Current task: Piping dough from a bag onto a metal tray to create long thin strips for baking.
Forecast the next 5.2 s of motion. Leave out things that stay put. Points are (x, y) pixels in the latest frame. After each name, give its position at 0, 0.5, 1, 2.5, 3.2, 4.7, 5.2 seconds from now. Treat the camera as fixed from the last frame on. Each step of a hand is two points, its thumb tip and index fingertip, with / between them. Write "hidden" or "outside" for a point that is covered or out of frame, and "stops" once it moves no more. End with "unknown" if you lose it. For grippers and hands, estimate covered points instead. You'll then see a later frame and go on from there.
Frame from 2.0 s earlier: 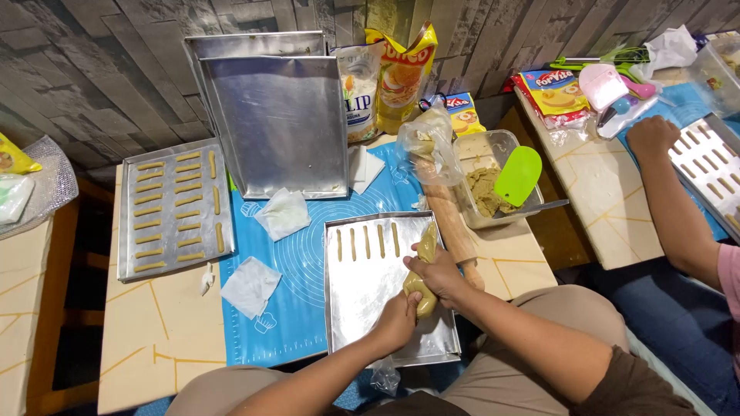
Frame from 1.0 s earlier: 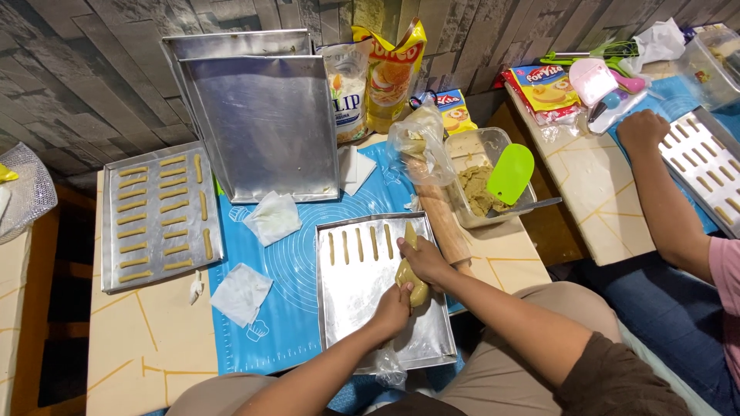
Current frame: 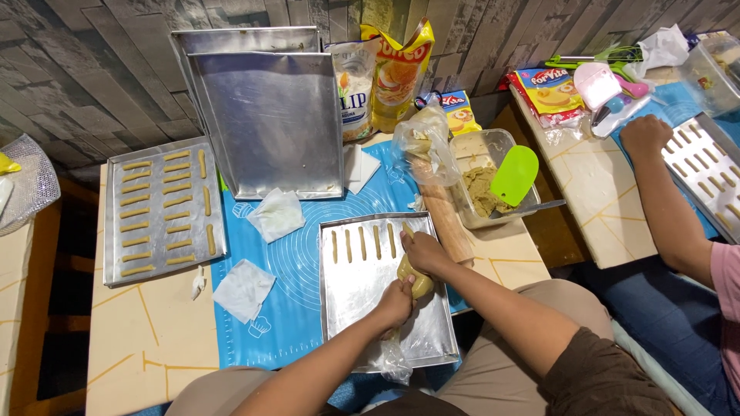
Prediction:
plastic piping bag of dough: (414, 277) (413, 279) (416, 285) (421, 302) (424, 307) (408, 281) (411, 279)
left hand: (414, 276)/(419, 296) (416, 279)/(420, 298) (417, 283)/(421, 303) (420, 300)/(424, 316) (422, 304)/(424, 322) (408, 282)/(417, 287) (411, 279)/(414, 295)
right hand: (399, 235)/(411, 251) (401, 237)/(410, 253) (403, 241)/(412, 258) (410, 255)/(418, 276) (414, 261)/(420, 280) (396, 247)/(404, 240) (398, 245)/(407, 243)

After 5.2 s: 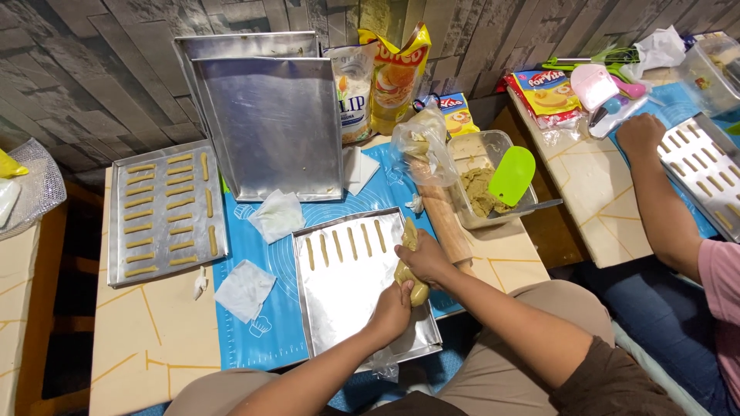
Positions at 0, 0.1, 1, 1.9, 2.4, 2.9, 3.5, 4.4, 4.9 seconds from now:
plastic piping bag of dough: (409, 280) (409, 279) (407, 275) (406, 274) (407, 277) (410, 281) (413, 287) (416, 296) (421, 297)
left hand: (409, 280)/(413, 296) (409, 280)/(414, 294) (411, 271)/(417, 289) (405, 268)/(415, 287) (410, 270)/(419, 289) (413, 275)/(419, 292) (410, 282)/(419, 297) (412, 290)/(421, 305) (418, 289)/(423, 307)
right hand: (396, 246)/(405, 243) (396, 245)/(405, 243) (388, 231)/(402, 241) (389, 232)/(402, 242) (389, 236)/(400, 246) (392, 241)/(403, 251) (395, 248)/(406, 256) (399, 259)/(408, 265) (398, 257)/(411, 273)

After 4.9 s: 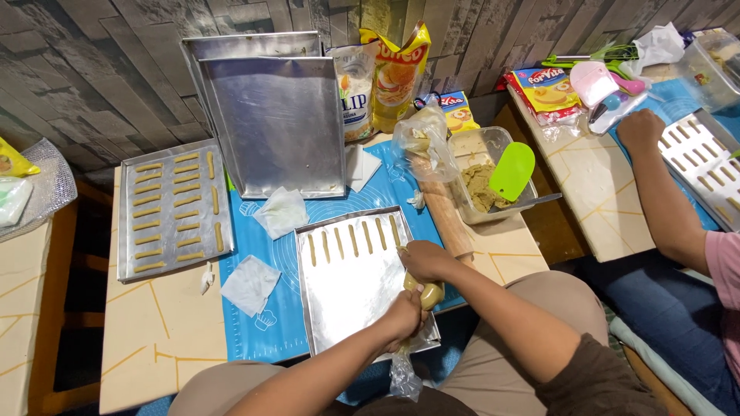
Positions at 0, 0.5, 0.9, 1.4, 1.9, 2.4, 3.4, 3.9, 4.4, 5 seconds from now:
plastic piping bag of dough: (422, 291) (358, 236) (276, 219) (292, 221) (345, 237) (389, 245) (395, 252) (392, 259) (373, 292) (363, 300)
metal baking tray with dough strips: (364, 285) (364, 285) (363, 289) (381, 259) stops
left hand: (420, 283)/(425, 301) (350, 237)/(368, 251) (265, 222)/(285, 239) (282, 224)/(299, 242) (342, 236)/(354, 254) (390, 262)/(394, 283) (413, 279)/(406, 275) (410, 289)/(408, 292) (388, 302)/(386, 327) (370, 299)/(377, 326)
right hand: (399, 252)/(413, 267) (400, 219)/(411, 222) (414, 240)/(420, 247) (426, 205)/(427, 210) (380, 204)/(350, 237) (374, 241)/(373, 235) (374, 230)/(382, 245) (369, 238)/(384, 247) (344, 262)/(356, 274) (335, 264)/(339, 276)

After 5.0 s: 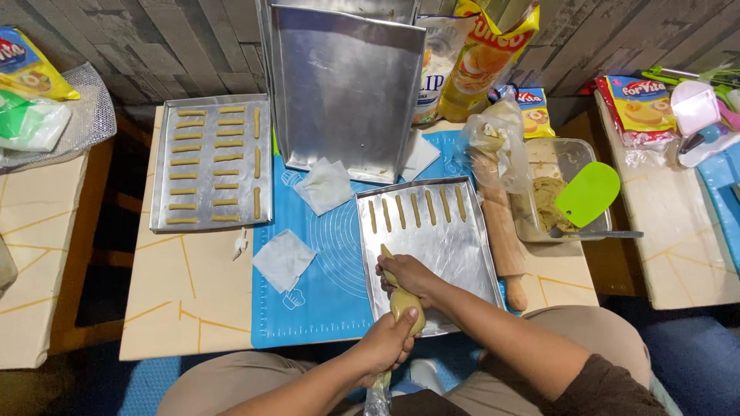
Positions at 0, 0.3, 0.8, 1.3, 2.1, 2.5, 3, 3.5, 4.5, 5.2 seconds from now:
plastic piping bag of dough: (404, 303) (401, 302) (400, 302) (401, 307) (405, 316) (407, 321) (410, 325) (410, 326) (424, 299) (423, 296)
left hand: (413, 305)/(416, 335) (410, 299)/(415, 330) (408, 299)/(413, 329) (411, 304)/(418, 334) (419, 314)/(421, 344) (421, 320)/(426, 352) (425, 325)/(429, 358) (425, 324)/(428, 356) (439, 331)/(433, 346) (435, 321)/(429, 340)
right hand: (378, 257)/(380, 270) (381, 257)/(379, 271) (380, 256)/(379, 272) (381, 260)/(380, 276) (381, 270)/(384, 286) (387, 277)/(387, 292) (386, 284)/(388, 296) (389, 289)/(389, 300) (405, 282)/(404, 269) (406, 265)/(410, 276)

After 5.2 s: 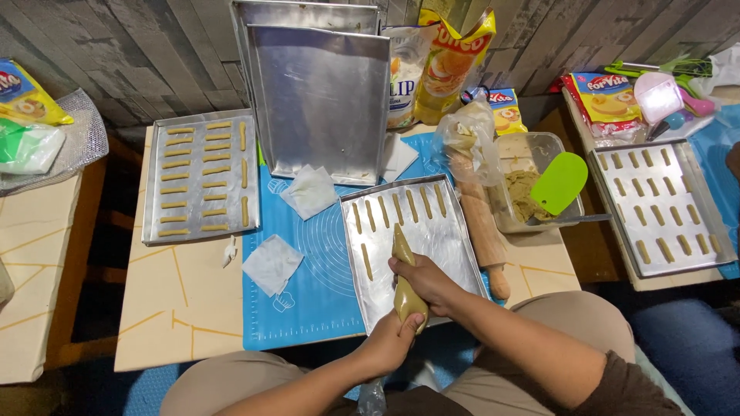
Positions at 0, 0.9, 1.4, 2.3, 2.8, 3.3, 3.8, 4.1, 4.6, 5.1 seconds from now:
plastic piping bag of dough: (407, 289) (399, 295) (400, 299) (403, 310) (406, 315) (408, 320) (410, 323) (415, 326) (420, 290) (417, 286)
left hand: (419, 312)/(415, 332) (409, 297)/(412, 319) (410, 299)/(415, 323) (415, 309)/(419, 337) (418, 316)/(421, 345) (423, 322)/(425, 351) (424, 325)/(426, 354) (430, 334)/(430, 363) (430, 319)/(428, 330) (427, 310)/(424, 321)
right hand: (389, 260)/(394, 270) (378, 251)/(385, 271) (378, 255)/(384, 274) (382, 265)/(387, 283) (386, 273)/(391, 290) (388, 278)/(394, 294) (391, 287)/(393, 299) (392, 289)/(396, 304) (399, 275)/(403, 263) (405, 258)/(406, 271)

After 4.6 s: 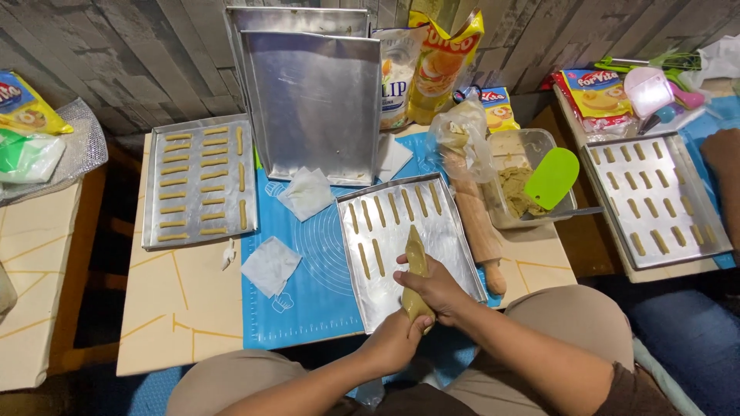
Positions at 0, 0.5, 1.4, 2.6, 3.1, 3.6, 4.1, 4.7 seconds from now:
plastic piping bag of dough: (416, 289) (414, 286) (411, 294) (405, 292) (408, 298) (412, 309) (415, 314) (419, 321)
left hand: (426, 317)/(425, 328) (424, 309)/(421, 320) (419, 304)/(418, 323) (414, 294)/(416, 315) (417, 300)/(418, 324) (421, 309)/(422, 334) (425, 318)/(425, 344) (428, 325)/(428, 349)
right hand: (395, 275)/(399, 263) (401, 258)/(403, 271) (394, 252)/(394, 265) (388, 249)/(392, 266) (391, 256)/(393, 272) (395, 265)/(396, 280) (396, 270)/(400, 286) (400, 279)/(402, 295)

